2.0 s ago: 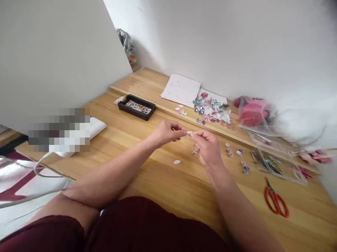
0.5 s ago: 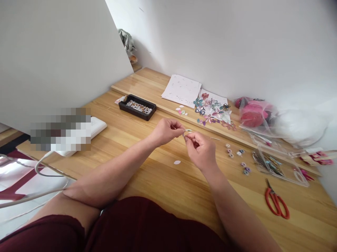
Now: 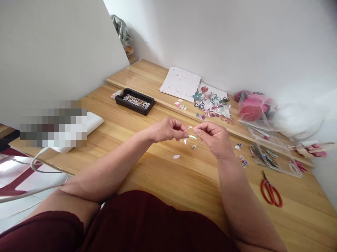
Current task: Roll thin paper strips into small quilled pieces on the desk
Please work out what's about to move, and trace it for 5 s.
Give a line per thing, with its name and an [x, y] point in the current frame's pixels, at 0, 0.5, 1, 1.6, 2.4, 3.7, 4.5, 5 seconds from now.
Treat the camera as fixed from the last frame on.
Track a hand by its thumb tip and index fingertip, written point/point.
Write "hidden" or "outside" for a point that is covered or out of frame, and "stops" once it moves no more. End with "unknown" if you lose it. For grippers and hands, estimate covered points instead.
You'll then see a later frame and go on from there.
thread-wrapped paper strip piece: [190, 136] [188, 128] [205, 139] [221, 137] [210, 122] [209, 117] [209, 117] [206, 112]
small pale green thread bobbin: [194, 146] [195, 149] [197, 153] [212, 187] [206, 180] [197, 173] stops
small teal thread bobbin: hidden hidden hidden [218, 146] [215, 142] stops
left hand: [189, 136]/[187, 137] [188, 127]/[184, 129] [204, 140]/[199, 140] [219, 139]/[214, 139] [207, 123]/[203, 124] [209, 118]/[204, 121] [207, 121]/[204, 122] [205, 111]/[200, 113]
right hand: [193, 129]/[193, 132] [188, 140]/[187, 143] [206, 138]/[208, 140] [229, 129]/[228, 134] [214, 114]/[213, 118] [217, 109]/[218, 114] [212, 117]/[211, 120] [204, 125]/[207, 131]

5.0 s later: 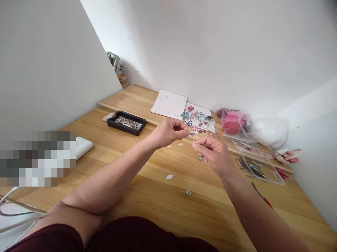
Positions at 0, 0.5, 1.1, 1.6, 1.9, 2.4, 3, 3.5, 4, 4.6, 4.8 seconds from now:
small pale green thread bobbin: [189, 193] [185, 181] [185, 179] [185, 179] [183, 171] [183, 171] [183, 171] [183, 171] [183, 171] [183, 171] [183, 168]
left hand: [191, 133]/[187, 135] [195, 138]/[191, 140] [193, 142]/[191, 142] [191, 134]/[188, 136] [195, 140]/[192, 141] [191, 134]/[187, 137] [191, 131]/[187, 134] [190, 132]/[187, 133] [193, 136]/[190, 138] [191, 138]/[189, 140] [192, 139]/[191, 140]
right hand: [192, 145]/[195, 150] [195, 132]/[196, 134] [197, 135]/[198, 138] [197, 144]/[197, 148] [196, 129]/[198, 133] [197, 142]/[196, 146] [191, 141]/[195, 146] [194, 143]/[194, 148] [194, 135]/[197, 138] [196, 137]/[197, 141] [195, 132]/[197, 134]

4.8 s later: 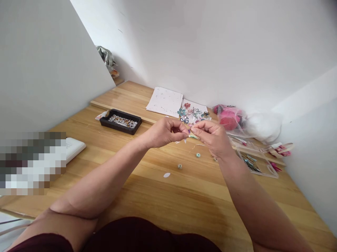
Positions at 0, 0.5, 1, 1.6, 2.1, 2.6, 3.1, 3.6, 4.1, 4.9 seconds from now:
left hand: [188, 137]/[187, 138] [185, 130]/[183, 132] [188, 134]/[186, 136] [187, 137]/[185, 139] [187, 129]/[183, 131] [188, 138]/[186, 139] [185, 131]/[182, 133] [189, 132]/[185, 134] [187, 140]/[186, 141] [188, 141]/[187, 142]
right hand: [191, 129]/[193, 132] [189, 142]/[188, 145] [190, 129]/[192, 131] [193, 131]/[194, 135] [186, 138]/[190, 142] [190, 131]/[192, 134] [187, 141]/[188, 145] [189, 134]/[191, 136] stops

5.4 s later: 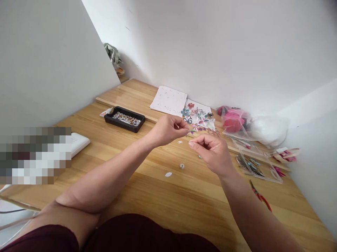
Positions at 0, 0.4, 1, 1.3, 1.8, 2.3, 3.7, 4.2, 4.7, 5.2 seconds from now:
thread-wrapped paper strip piece: [192, 132] [196, 138] [194, 137] [194, 135] [192, 135] [192, 131] [193, 128] [191, 130] [189, 130] [192, 130]
left hand: [189, 131]/[187, 132] [194, 139]/[192, 140] [189, 140]/[188, 142] [192, 136]/[190, 137] [186, 139]/[187, 141] [191, 132]/[188, 134] [193, 128]/[189, 129] [187, 130]/[186, 130] [184, 126]/[188, 128] [191, 130]/[189, 131]
right hand: [190, 144]/[191, 147] [194, 134]/[197, 135] [195, 135]/[196, 137] [193, 137]/[196, 137] [192, 141]/[193, 144] [190, 142]/[194, 146] [194, 141]/[195, 144] [194, 135]/[195, 124] [188, 133]/[190, 121] [191, 129]/[192, 132]

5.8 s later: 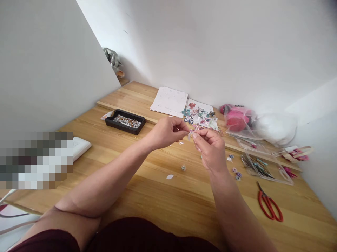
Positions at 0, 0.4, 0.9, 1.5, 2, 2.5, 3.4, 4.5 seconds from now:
thread-wrapped paper strip piece: [191, 133] [191, 133] [192, 133] [202, 129] [203, 130] [202, 130] [202, 125] [204, 127]
left hand: [189, 133]/[187, 134] [188, 134]/[189, 136] [188, 134]/[189, 136] [197, 131]/[197, 132] [198, 131]/[198, 130] [199, 132]/[199, 132] [197, 127]/[196, 126] [198, 128]/[198, 128]
right hand: [192, 133]/[193, 135] [193, 133]/[193, 136] [193, 133]/[193, 136] [203, 131]/[202, 133] [205, 130]/[205, 133] [202, 131]/[201, 133] [200, 130]/[200, 133] [205, 127]/[205, 129]

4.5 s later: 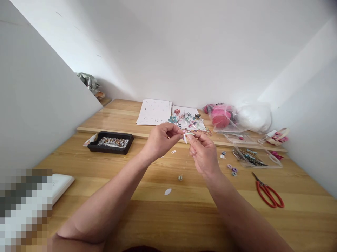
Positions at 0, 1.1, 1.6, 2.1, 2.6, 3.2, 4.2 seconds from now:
thread-wrapped paper strip piece: [187, 134] [188, 134] [187, 134] [183, 135] [186, 146] [181, 133] [182, 133]
small pale green thread bobbin: [180, 178] [180, 178] [180, 178] [180, 178] [180, 178] [180, 178] [186, 164]
left hand: [183, 136]/[182, 135] [187, 137]/[184, 137] [186, 136]/[183, 137] [182, 134]/[180, 135] [183, 149]/[183, 148] [178, 134]/[175, 134] [179, 133]/[175, 134]
right hand: [188, 134]/[189, 135] [188, 135]/[189, 137] [187, 135]/[189, 137] [183, 141]/[183, 143] [187, 140]/[188, 142] [179, 142]/[180, 146] [179, 141]/[182, 144]

